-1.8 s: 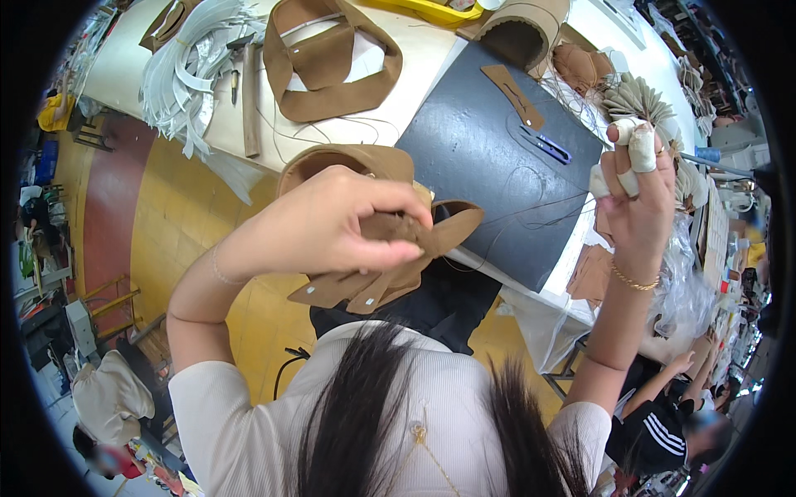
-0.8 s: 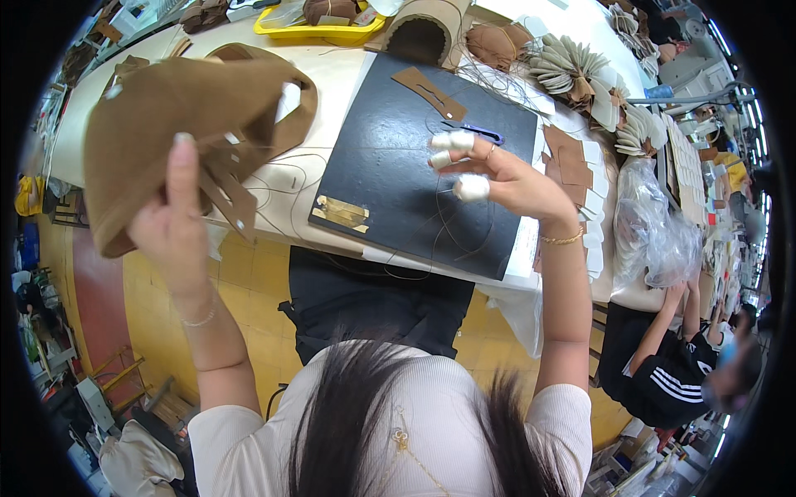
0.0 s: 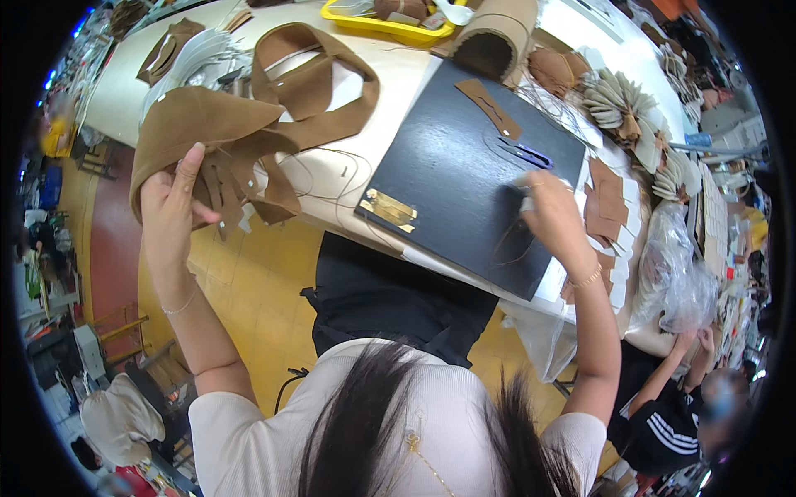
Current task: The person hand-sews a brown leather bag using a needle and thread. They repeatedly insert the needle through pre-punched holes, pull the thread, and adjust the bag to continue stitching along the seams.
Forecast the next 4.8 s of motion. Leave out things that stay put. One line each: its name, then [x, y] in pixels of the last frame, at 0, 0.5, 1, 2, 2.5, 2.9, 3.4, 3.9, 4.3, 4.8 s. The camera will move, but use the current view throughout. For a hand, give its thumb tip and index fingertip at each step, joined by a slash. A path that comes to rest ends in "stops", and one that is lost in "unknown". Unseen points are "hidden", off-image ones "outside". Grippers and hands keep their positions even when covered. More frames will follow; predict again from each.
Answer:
brown suede leather piece with tan lining: [214, 155] [286, 128] [316, 128] [368, 245] [378, 275] [374, 277] [370, 256] [325, 227] [354, 232] [427, 191]
needle with brown thread: [519, 205] [413, 226] [364, 174] hidden hidden hidden hidden hidden hidden hidden
left hand: [201, 152]/[199, 151] [260, 120]/[273, 102] [324, 121]/[321, 97] [360, 281]/[369, 312] [371, 308]/[381, 338] [381, 326]/[380, 335] [367, 287]/[391, 292] [336, 271]/[363, 281] [364, 273]/[379, 235] [418, 219]/[419, 190]
right hand: [532, 206]/[527, 183] [443, 232]/[427, 189] [382, 229]/[364, 179] [363, 253]/[367, 226] [535, 290]/[542, 256] [536, 120]/[545, 102] [410, 236]/[422, 203] [465, 245]/[448, 221] [442, 236]/[440, 222] [484, 167]/[472, 147]

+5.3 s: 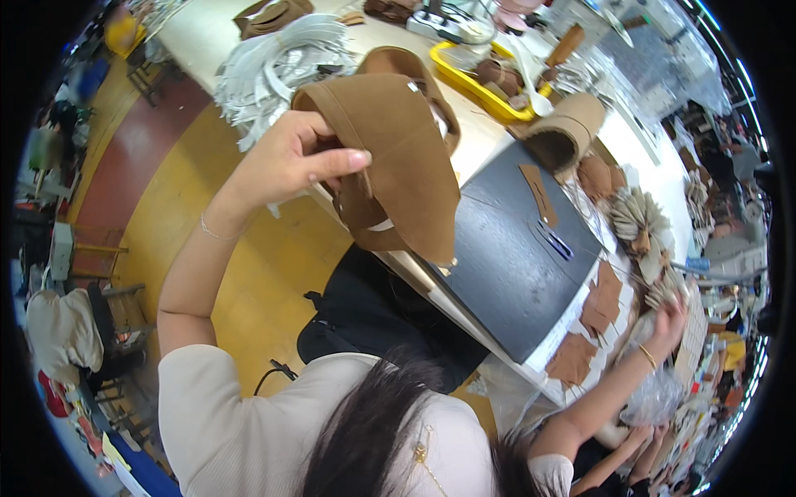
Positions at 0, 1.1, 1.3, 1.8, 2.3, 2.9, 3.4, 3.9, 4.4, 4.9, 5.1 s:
brown suede leather piece with tan lining: [388, 162] [405, 221] [449, 250] [427, 237] [439, 236] [387, 214] [407, 291] [413, 306] [411, 311] [394, 307] [454, 290]
needle with brown thread: hidden hidden hidden hidden hidden hidden [576, 220] [454, 345] [458, 340] hidden hidden
left hand: [360, 158]/[363, 153] [398, 263]/[422, 227] [448, 251]/[446, 237] [443, 249]/[426, 249] [439, 258]/[425, 257] [392, 280]/[406, 251] [359, 332]/[408, 353] [377, 328]/[417, 361] [380, 329]/[420, 363] [405, 348]/[429, 327] [433, 336]/[441, 304]
right hand: [683, 299]/[685, 288] [652, 222]/[636, 207] [659, 201]/[662, 186] [717, 261]/[719, 251] [726, 266]/[721, 252] [667, 262]/[654, 254] [596, 252]/[602, 222] [484, 347]/[494, 338] [484, 348]/[503, 339] [481, 343]/[492, 325] [482, 320]/[476, 295]

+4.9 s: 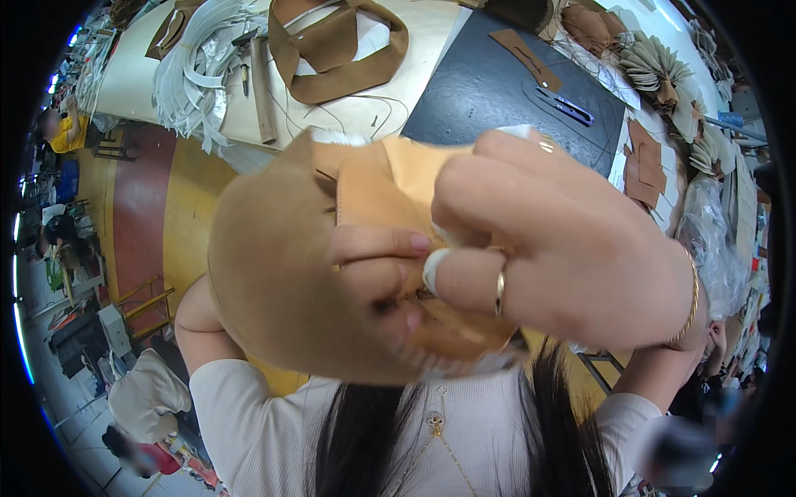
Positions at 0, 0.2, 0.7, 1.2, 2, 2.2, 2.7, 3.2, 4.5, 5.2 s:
brown suede leather piece with tan lining: [354, 255] [420, 209] [439, 202] [446, 207] [432, 146] [435, 109] [429, 89] [107, 175] [282, 78] [443, 150]
needle with brown thread: hidden hidden hidden hidden hidden hidden hidden [729, 262] [349, 141] hidden
left hand: [389, 298]/[405, 267] [408, 279]/[412, 232] [454, 237]/[461, 203] [462, 244]/[473, 209] [447, 149]/[445, 129] [463, 120]/[460, 93] [438, 94]/[412, 55] [89, 188]/[86, 187] [303, 75]/[293, 73] [464, 155]/[445, 169]
right hand: [472, 275]/[474, 248] [480, 235]/[454, 205] [493, 245]/[474, 210] [502, 252]/[483, 205] [551, 114]/[559, 73] [510, 160]/[518, 121] [682, 155]/[680, 131] [741, 265]/[745, 252] [331, 153]/[360, 113] [611, 101]/[571, 137]

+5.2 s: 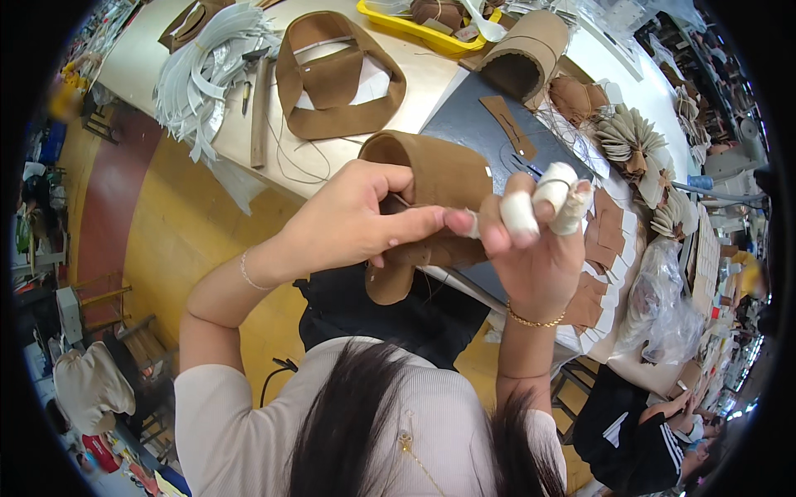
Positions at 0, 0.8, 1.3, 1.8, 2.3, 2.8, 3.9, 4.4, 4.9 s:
brown suede leather piece with tan lining: [425, 205] [413, 160] [429, 200] [429, 226] [429, 228] [393, 184] [426, 230] [419, 224] [409, 221]
needle with brown thread: hidden hidden [525, 203] [499, 244] [537, 231] [531, 251] [459, 265] [463, 236] [431, 248]
left hand: [443, 212]/[424, 222] [429, 213]/[427, 197] [424, 170]/[414, 153] [440, 240]/[429, 213] [449, 227]/[459, 205] [356, 147]/[377, 139] [437, 244]/[443, 211] [440, 232]/[448, 206] [409, 225]/[415, 197]
right hand: [576, 181]/[536, 210] [615, 209]/[569, 193] [556, 212]/[530, 213] [526, 245]/[507, 240] [557, 245]/[539, 227] [564, 265]/[560, 248] [481, 276]/[470, 252] [481, 250]/[477, 225] [446, 295]/[447, 256]

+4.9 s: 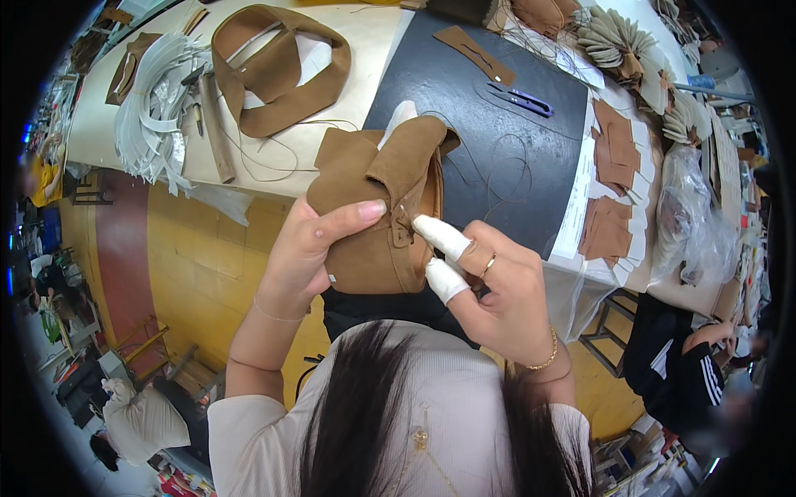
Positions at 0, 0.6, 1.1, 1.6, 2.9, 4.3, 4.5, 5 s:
brown suede leather piece with tan lining: [379, 199] [386, 205] [400, 211] [402, 210] [425, 210] [427, 212] [430, 210] [437, 210]
needle with brown thread: [410, 224] [428, 249] [443, 260] [453, 268] [489, 266] [484, 260] [489, 259] [498, 264]
left hand: [376, 205]/[382, 169] [397, 221]/[397, 179] [431, 232]/[426, 203] [431, 238]/[432, 203] [472, 235]/[471, 214] [467, 248]/[465, 205] [465, 217]/[464, 201] [475, 254]/[473, 236]
right hand: [441, 272]/[430, 228] [454, 296]/[438, 254] [474, 307]/[461, 268] [467, 307]/[460, 263] [492, 281]/[487, 255] [491, 282]/[480, 250] [489, 276]/[483, 245] [536, 295]/[512, 263]

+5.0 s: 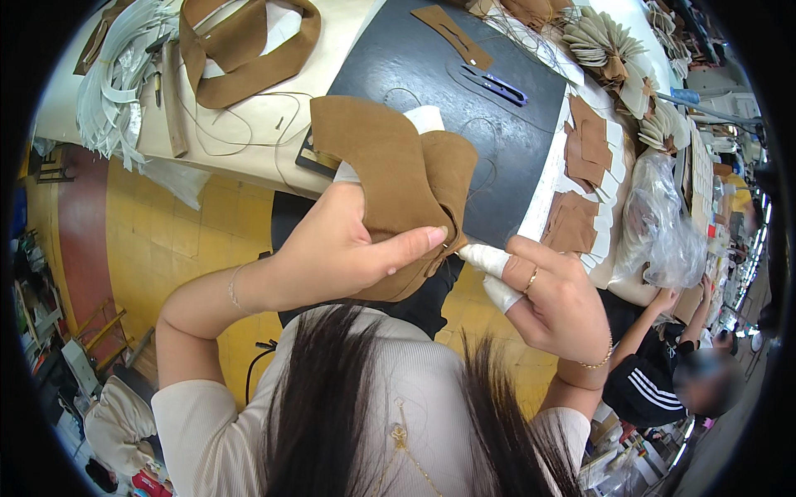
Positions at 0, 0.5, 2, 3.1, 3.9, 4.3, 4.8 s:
brown suede leather piece with tan lining: [396, 193] [400, 183] [362, 149] [351, 160] [326, 165] [126, 152] [73, 265]
needle with brown thread: [459, 253] hidden hidden [402, 185] [633, 92] hidden hidden
left hand: [435, 242]/[433, 222] [418, 239]/[425, 215] [317, 226]/[336, 218] [342, 220]/[370, 194] [308, 244]/[314, 228] [98, 216]/[102, 190] [72, 287]/[70, 275]
right hand: [498, 289]/[474, 253] [463, 281]/[456, 243] [433, 120]/[433, 96] [413, 175]/[417, 157] [682, 90]/[674, 71] unknown

